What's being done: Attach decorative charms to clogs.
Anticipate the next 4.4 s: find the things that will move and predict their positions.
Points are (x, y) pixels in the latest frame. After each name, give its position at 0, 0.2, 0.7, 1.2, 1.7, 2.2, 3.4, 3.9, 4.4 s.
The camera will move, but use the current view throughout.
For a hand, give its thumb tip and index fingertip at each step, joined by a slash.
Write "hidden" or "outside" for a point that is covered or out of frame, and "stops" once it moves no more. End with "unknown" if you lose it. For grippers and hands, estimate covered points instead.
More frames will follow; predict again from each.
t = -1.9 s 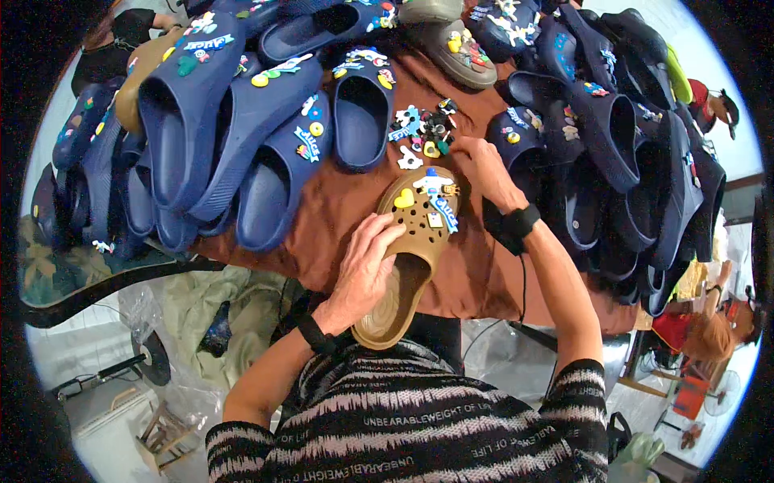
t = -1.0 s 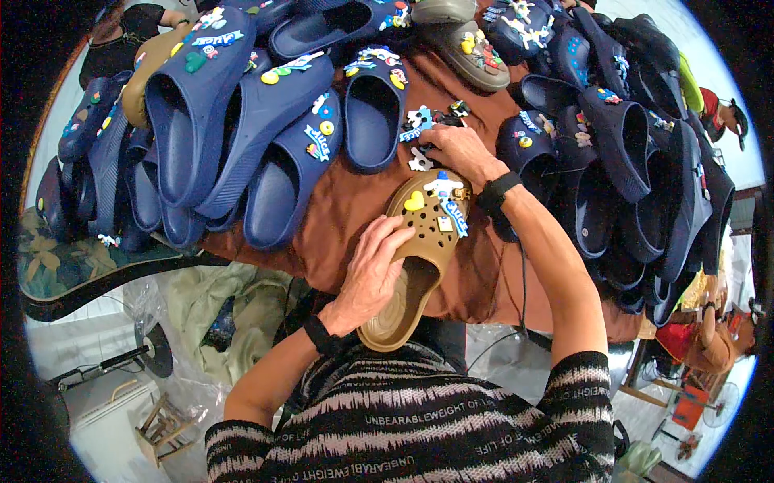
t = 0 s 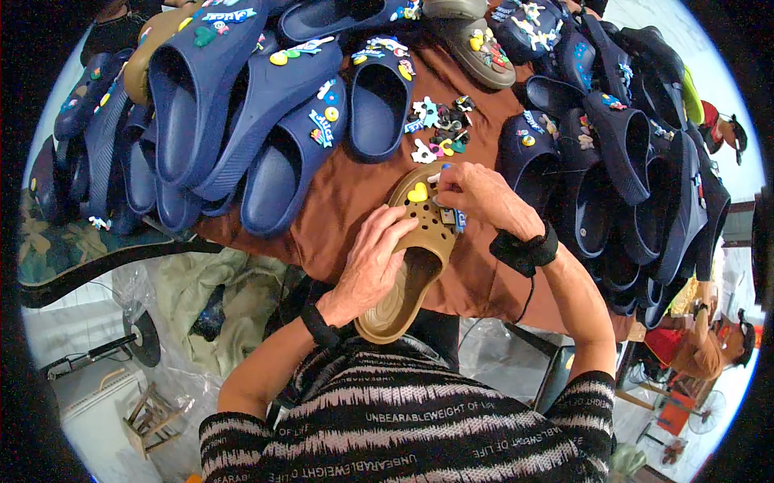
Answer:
small white and purple charm: (433, 179) (433, 179) (437, 203) (443, 199) stops
yellow ring charm: (446, 146) (446, 146) (446, 146) (446, 146) (446, 146) (446, 146) (413, 195) stops
right hand: (439, 199)/(444, 194) (441, 199)/(449, 194) (439, 195)/(448, 185) (469, 167)/(478, 167) (457, 219)/(457, 200) (471, 141)/(470, 132) (438, 201)/(438, 189) (438, 214)/(431, 206) (439, 212)/(428, 200)

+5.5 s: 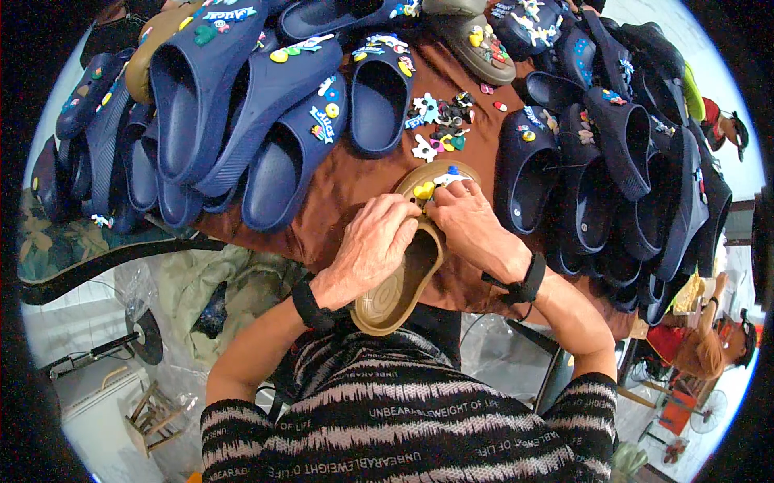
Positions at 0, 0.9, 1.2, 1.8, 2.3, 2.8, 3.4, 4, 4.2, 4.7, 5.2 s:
red and white charm: (499, 106) (499, 106) (499, 106) hidden hidden hidden hidden (479, 173) (468, 223) (470, 231) (472, 240)
left hand: (412, 226)/(413, 211) (414, 242)/(421, 218) (411, 242)/(423, 217) (400, 255)/(409, 218) (396, 257)/(408, 221) (394, 255)/(408, 221) (395, 251)/(408, 216) (409, 259)/(418, 223) stops
right hand: (442, 219)/(433, 212) (445, 199)/(431, 185) (443, 199)/(431, 187) (501, 113)/(500, 109) (489, 102)/(485, 92) (484, 126)/(469, 116) (480, 122)/(477, 109) (482, 170)/(476, 167) (469, 220)/(462, 213) (470, 238)/(459, 226) (471, 236)/(466, 232)

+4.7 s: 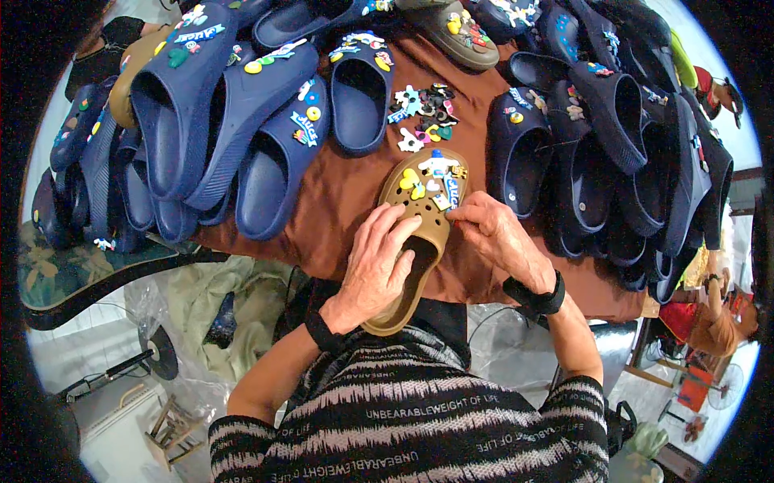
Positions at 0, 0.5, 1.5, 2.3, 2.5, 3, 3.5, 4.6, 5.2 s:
red and white charm: (462, 221) (465, 230) (440, 218) (441, 216) (431, 219) (444, 214) (458, 214) (442, 218) (440, 216)
left hand: (407, 254)/(415, 218) (405, 254)/(413, 219) (411, 263)/(413, 219) (423, 256)/(421, 220) (422, 256)/(420, 221) (421, 249)/(423, 219) (422, 240)/(426, 222) stops
right hand: (464, 228)/(453, 217) (466, 226)/(460, 222) (438, 219)/(459, 228) (437, 220)/(465, 229) (430, 225)/(450, 224) (447, 214)/(457, 206) (459, 219)/(460, 215) (457, 235)/(445, 218) (454, 237)/(445, 220)

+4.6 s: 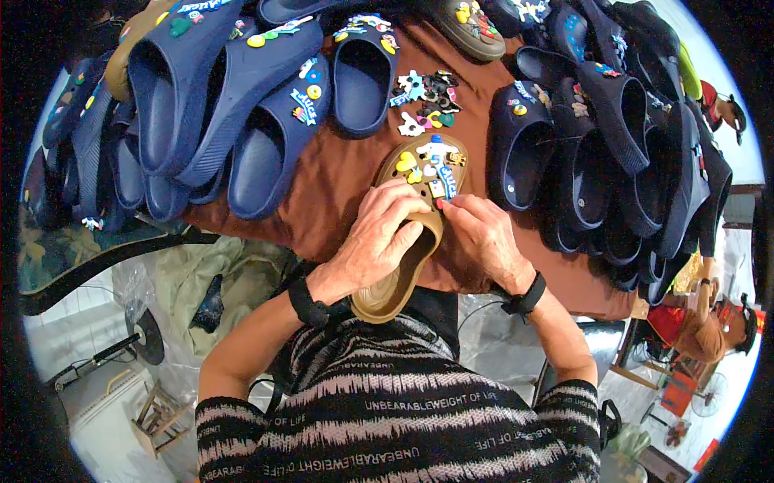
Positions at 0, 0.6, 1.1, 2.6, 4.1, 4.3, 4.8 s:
right hand: (454, 223)/(443, 205) (451, 224)/(442, 207) (471, 138)/(468, 132) (441, 215)/(440, 204) (439, 211)/(441, 204) (448, 209)/(446, 203) (448, 219)/(440, 205)

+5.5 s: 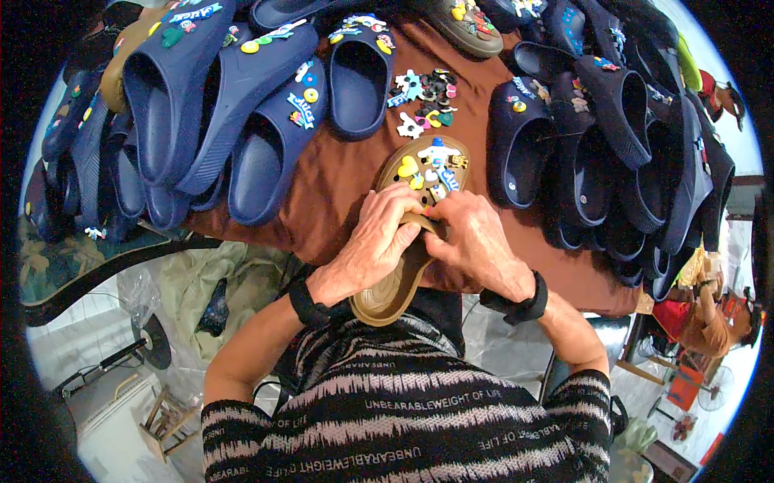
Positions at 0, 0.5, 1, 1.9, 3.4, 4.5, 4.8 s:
pink ring charm: (422, 121) (422, 121) (422, 121) (422, 121) hidden (427, 198) (424, 198)
right hand: (429, 238)/(436, 217) (427, 235)/(433, 211) (427, 241)/(428, 200) (463, 165)/(463, 165) (433, 117)/(431, 109) (439, 201)/(429, 191) (444, 215)/(432, 203)

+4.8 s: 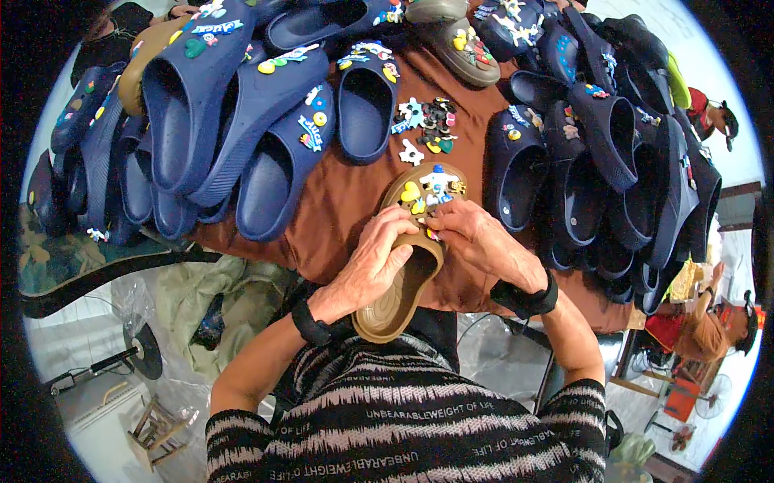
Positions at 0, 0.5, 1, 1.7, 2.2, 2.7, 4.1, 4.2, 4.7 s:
pink oval charm: hidden hidden hidden hidden hidden (445, 125) (416, 230) stops
right hand: (443, 237)/(432, 225) (447, 236)/(428, 232) (468, 225)/(459, 213) (452, 250)/(441, 232) (466, 145)/(462, 143) (449, 124)/(453, 121) (417, 222)/(421, 220) (416, 224)/(420, 218) (422, 243)/(420, 227)

